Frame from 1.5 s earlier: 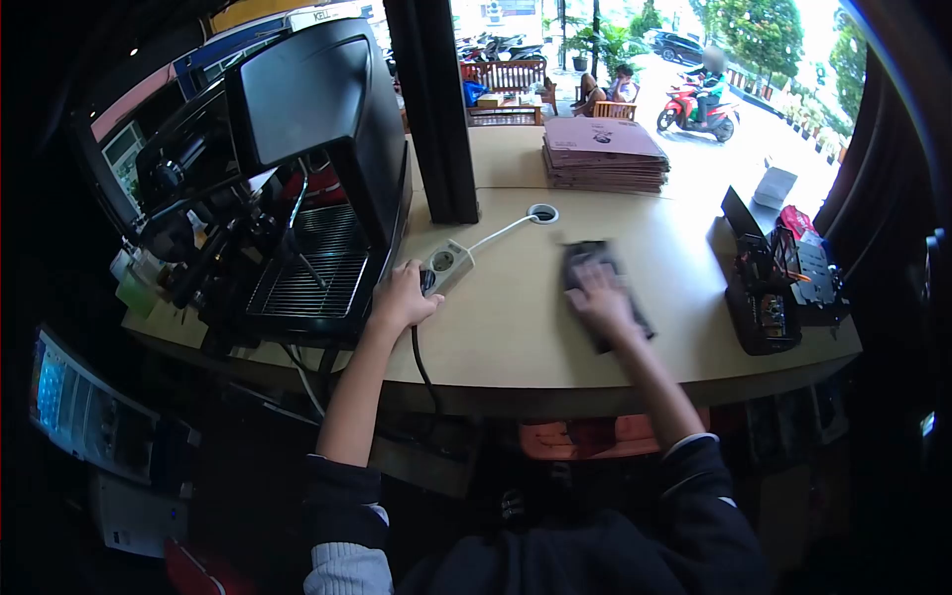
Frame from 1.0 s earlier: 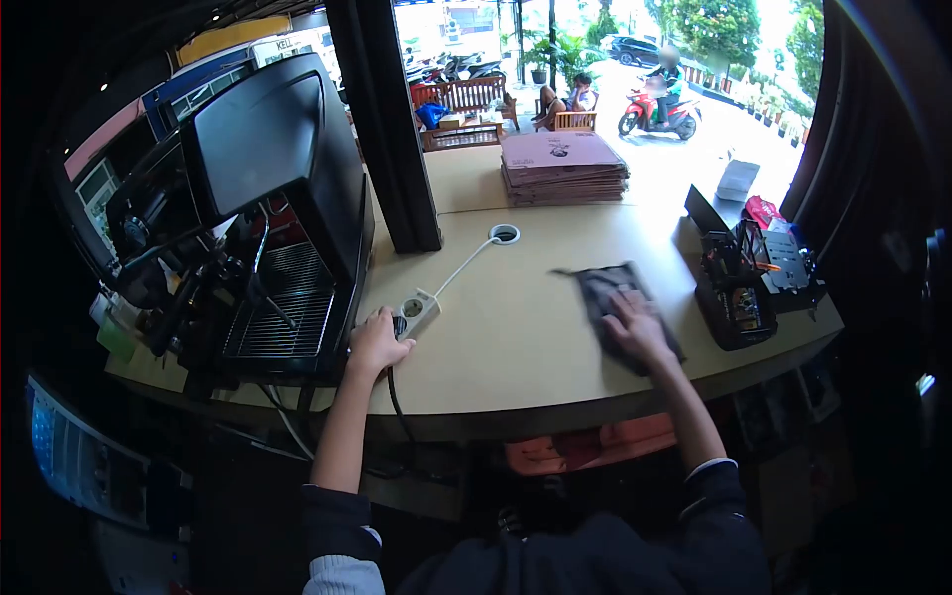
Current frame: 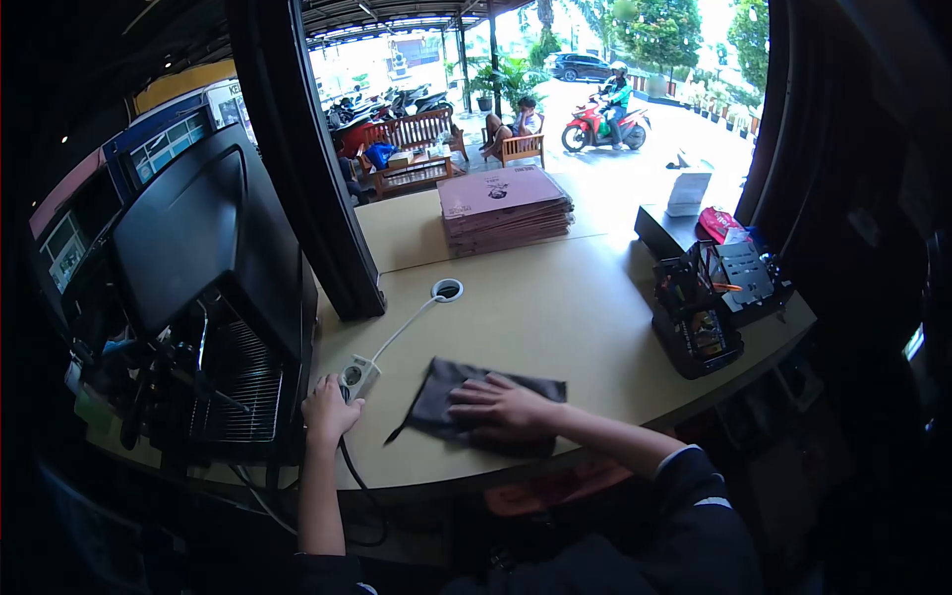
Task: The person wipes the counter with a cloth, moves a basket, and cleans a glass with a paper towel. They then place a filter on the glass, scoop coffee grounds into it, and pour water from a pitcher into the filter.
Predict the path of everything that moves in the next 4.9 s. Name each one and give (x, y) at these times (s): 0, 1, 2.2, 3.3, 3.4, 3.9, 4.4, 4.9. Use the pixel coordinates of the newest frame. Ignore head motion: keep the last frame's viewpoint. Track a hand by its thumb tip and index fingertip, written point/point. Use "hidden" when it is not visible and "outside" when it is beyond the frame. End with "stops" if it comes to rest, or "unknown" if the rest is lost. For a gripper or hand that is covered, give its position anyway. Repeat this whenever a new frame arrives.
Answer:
dark gray cloth: (483, 405) (451, 287) (401, 440) (604, 371) (622, 380) (614, 354) (433, 404) (576, 325)
white power strip: (354, 381) (351, 383) (347, 366) (358, 399) (358, 399) (358, 399) (358, 399) (363, 390)
left hand: (359, 400)/(334, 375) (460, 371)/(440, 344) (350, 391)/(323, 361) (504, 407)/(491, 366) (544, 403)/(533, 363) (519, 416)/(503, 378) (373, 451)/(344, 421) (366, 406)/(329, 372)
right hand: (479, 431)/(454, 406) (435, 286)/(427, 273) (370, 466)/(348, 452) (591, 385)/(592, 353) (617, 399)/(615, 364) (612, 366)/(611, 334) (403, 423)/(390, 391) (556, 329)/(562, 301)

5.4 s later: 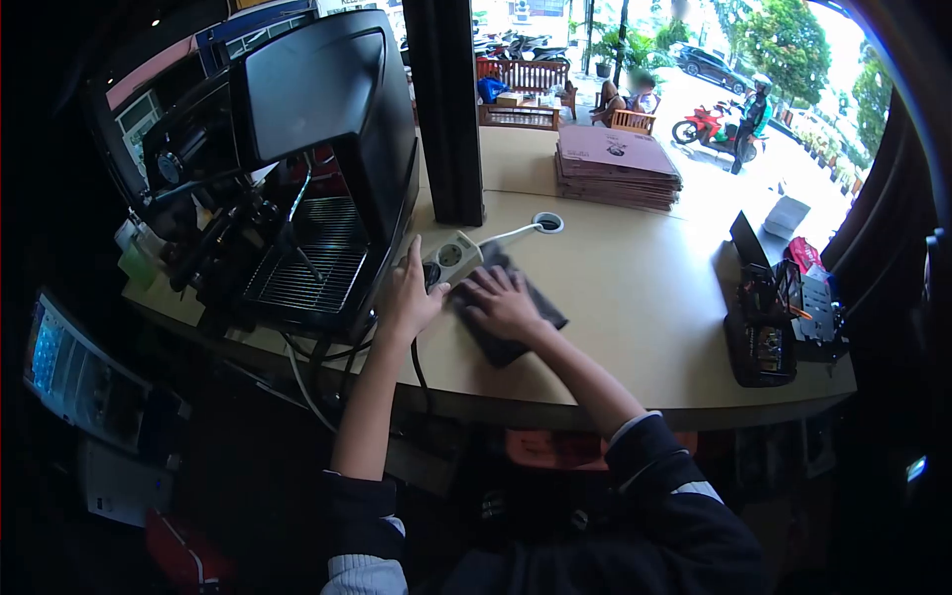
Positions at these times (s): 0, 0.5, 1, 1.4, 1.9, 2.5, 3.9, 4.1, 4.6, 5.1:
dark gray cloth: (503, 308) (550, 361) (699, 363) stops
white power strip: (448, 262) (444, 284) (434, 291) stops
black mesh desk organizer: (763, 323) (763, 323) (763, 323) (761, 321) (759, 311) (625, 222) (528, 199) stops
left hand: (443, 283)/(415, 233) (440, 300)/(417, 260) (634, 334)/(633, 285) (713, 372)/(719, 328) (705, 366)/(706, 329) (534, 322)/(518, 295) (537, 338)/(515, 292) (536, 337)/(515, 292) (540, 330)/(515, 293) (711, 350)/(701, 316)
right hand: (469, 308)/(467, 275) (552, 390)/(537, 356) (705, 386)/(714, 357) (796, 353)/(800, 357) (797, 328)/(794, 329) (675, 222)/(675, 226) (558, 212)/(569, 196) (557, 206)/(568, 197) (588, 257)/(589, 222) (778, 346)/(786, 325)

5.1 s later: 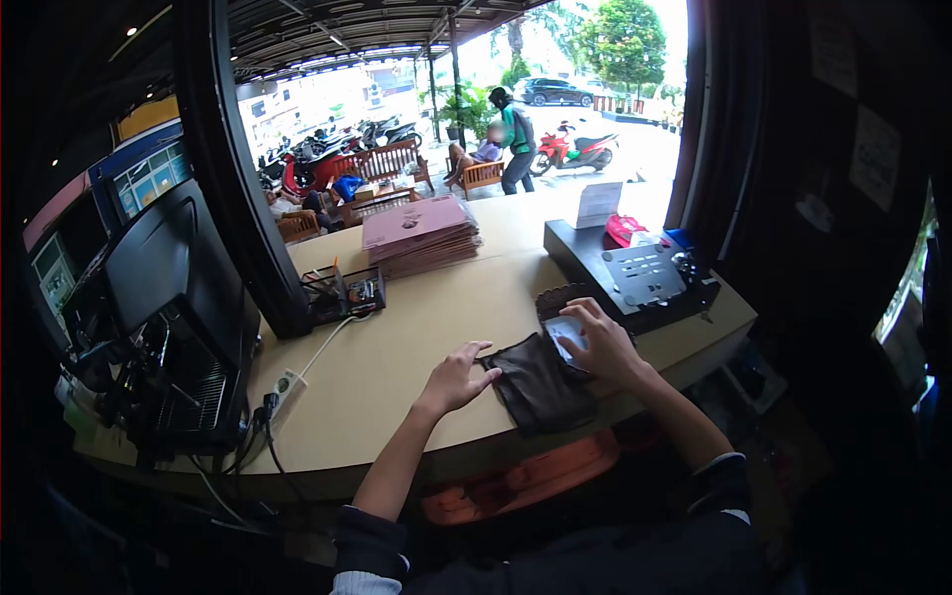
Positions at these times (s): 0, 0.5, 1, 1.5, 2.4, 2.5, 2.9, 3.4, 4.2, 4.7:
dark gray cloth: (538, 387) (538, 387) (538, 387) (538, 387) (423, 393) (451, 353) (434, 336) (528, 287) (495, 288) (555, 331)
black lace-edged basket with papers: (573, 324) (573, 324) (579, 328) (497, 339) (343, 344) (341, 342) (349, 344) (378, 340) (408, 338) (439, 297)
left hand: (499, 370)/(485, 343) (571, 378)/(558, 348) (541, 370)/(527, 344) (475, 351)/(469, 346) (315, 365)/(319, 354) (313, 362)/(317, 350) (319, 362)/(323, 348) (351, 354)/(352, 336) (384, 345)/(354, 328) (438, 324)/(434, 320)
right hand: (561, 338)/(567, 313) (636, 347)/(648, 356) (622, 346)/(613, 357) (550, 357)/(546, 364) (394, 394)/(385, 371) (429, 359)/(418, 333) (409, 338)/(402, 317) (501, 278)/(516, 262) (474, 281)/(478, 262) (530, 322)/(541, 298)

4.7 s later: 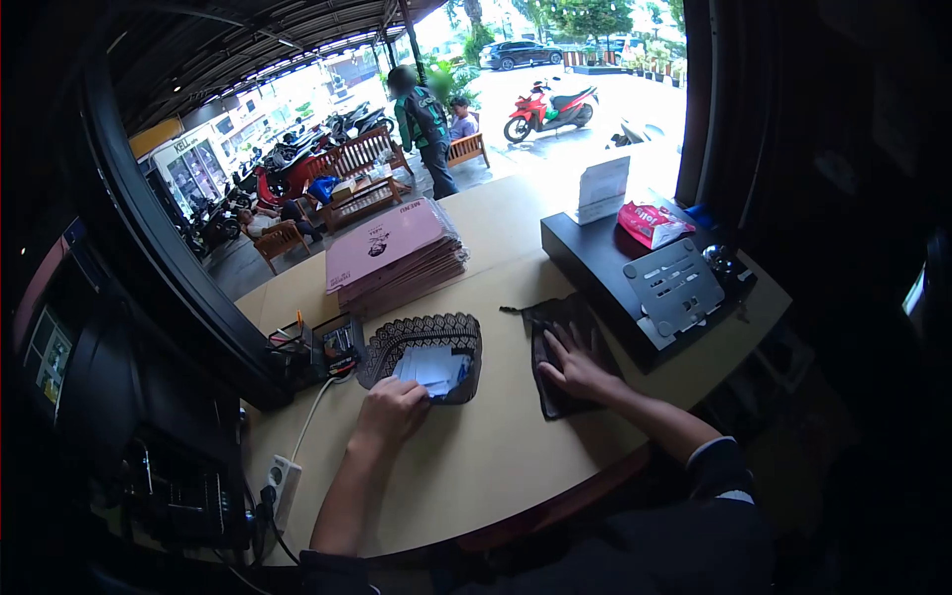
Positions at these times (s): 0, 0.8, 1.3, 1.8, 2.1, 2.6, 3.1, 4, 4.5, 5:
dark gray cloth: (570, 354) (594, 374) (586, 366) (433, 363) (373, 487) (348, 548) (552, 417) (555, 406) (619, 441) (605, 456)
black lace-edged basket with papers: (422, 360) (514, 272) stops
left hand: (426, 400)/(420, 396) (535, 289)/(540, 285) (531, 366)/(521, 324) (330, 548)/(303, 534) (317, 554)/(291, 542) (316, 562)/(291, 549) (313, 555)/(290, 542) (402, 527)/(380, 509) (415, 521)/(379, 502) (541, 490)/(521, 470)
right hand: (541, 363)/(550, 326) (550, 382)/(554, 344) (553, 373)/(560, 328) (416, 371)/(412, 338) (394, 501)/(360, 475) (359, 569)/(328, 550) (521, 405)/(544, 364) (528, 397)/(537, 358) (599, 445)/(603, 401) (584, 476)/(575, 455)

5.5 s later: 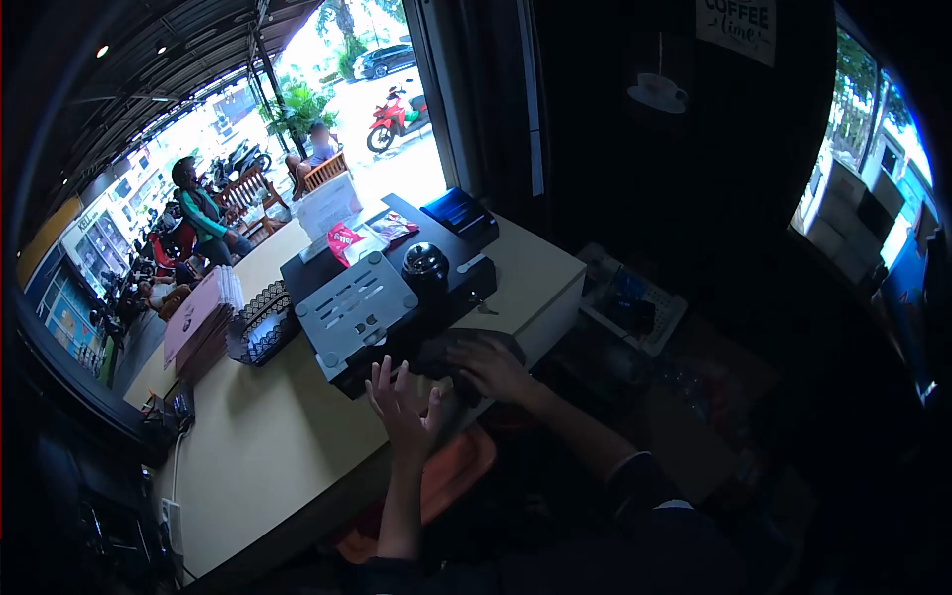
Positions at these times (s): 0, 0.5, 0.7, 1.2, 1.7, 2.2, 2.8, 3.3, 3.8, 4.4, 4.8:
dark gray cloth: (466, 361) (525, 306) (530, 275) (527, 262) (551, 280) (523, 278) (538, 275) (495, 347) (327, 444) (215, 488) (221, 536)
left hand: (433, 386)/(404, 359) (453, 374)/(413, 345) (455, 371)/(411, 344) (456, 371)/(413, 345) (454, 372)/(414, 344) (453, 372)/(416, 347) (454, 372)/(417, 346) (427, 403)/(399, 374) (261, 488)/(235, 470) (213, 591)/(197, 589) (208, 564)/(191, 559)
right hand: (464, 370)/(450, 354) (530, 304)/(517, 290) (524, 267)/(518, 255) (499, 261)/(500, 239) (527, 281)/(534, 255) (497, 280)/(489, 252) (520, 259)/(533, 237) (474, 357)/(481, 325) (309, 460)/(301, 426) (198, 498)/(188, 478) (229, 563)/(207, 548)

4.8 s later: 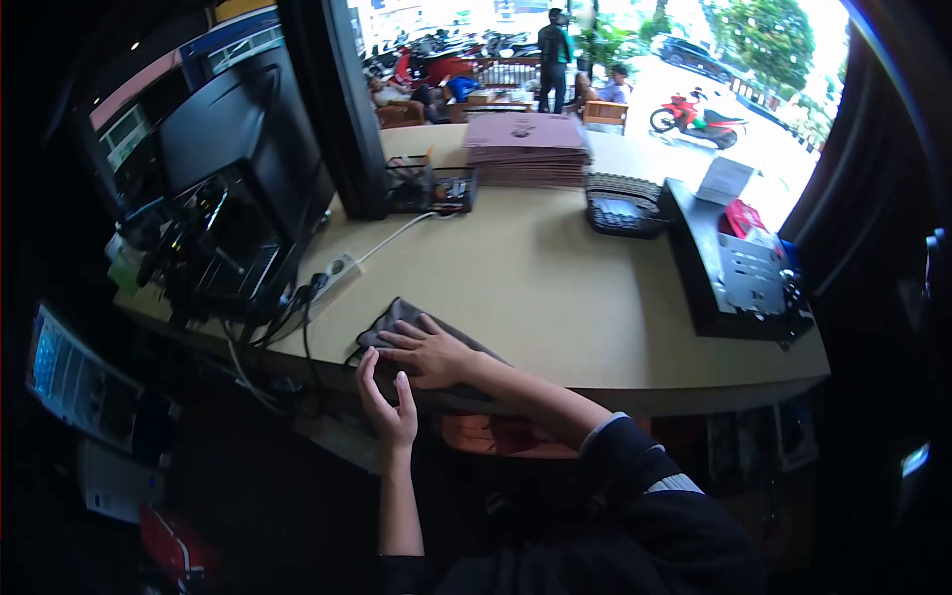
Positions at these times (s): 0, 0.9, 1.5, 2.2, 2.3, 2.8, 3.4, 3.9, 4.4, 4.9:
dark gray cloth: (424, 345) (785, 363) (826, 356) (741, 365) (739, 365) (701, 352) (512, 286) (498, 273) (500, 271) (614, 299)
chrome service bell: (794, 286) (794, 286) (794, 286) (789, 285) (791, 286) (798, 268) (556, 223) (562, 209) (572, 207) (572, 207)
right hand: (403, 379)/(384, 344) (781, 381)/(781, 363) (837, 350)/(836, 341) (778, 294)/(794, 266) (782, 294)/(797, 269) (791, 278)/(804, 249) (553, 230)/(561, 199) (562, 212)/(568, 191) (535, 216)/(547, 203) (634, 283)/(626, 281)

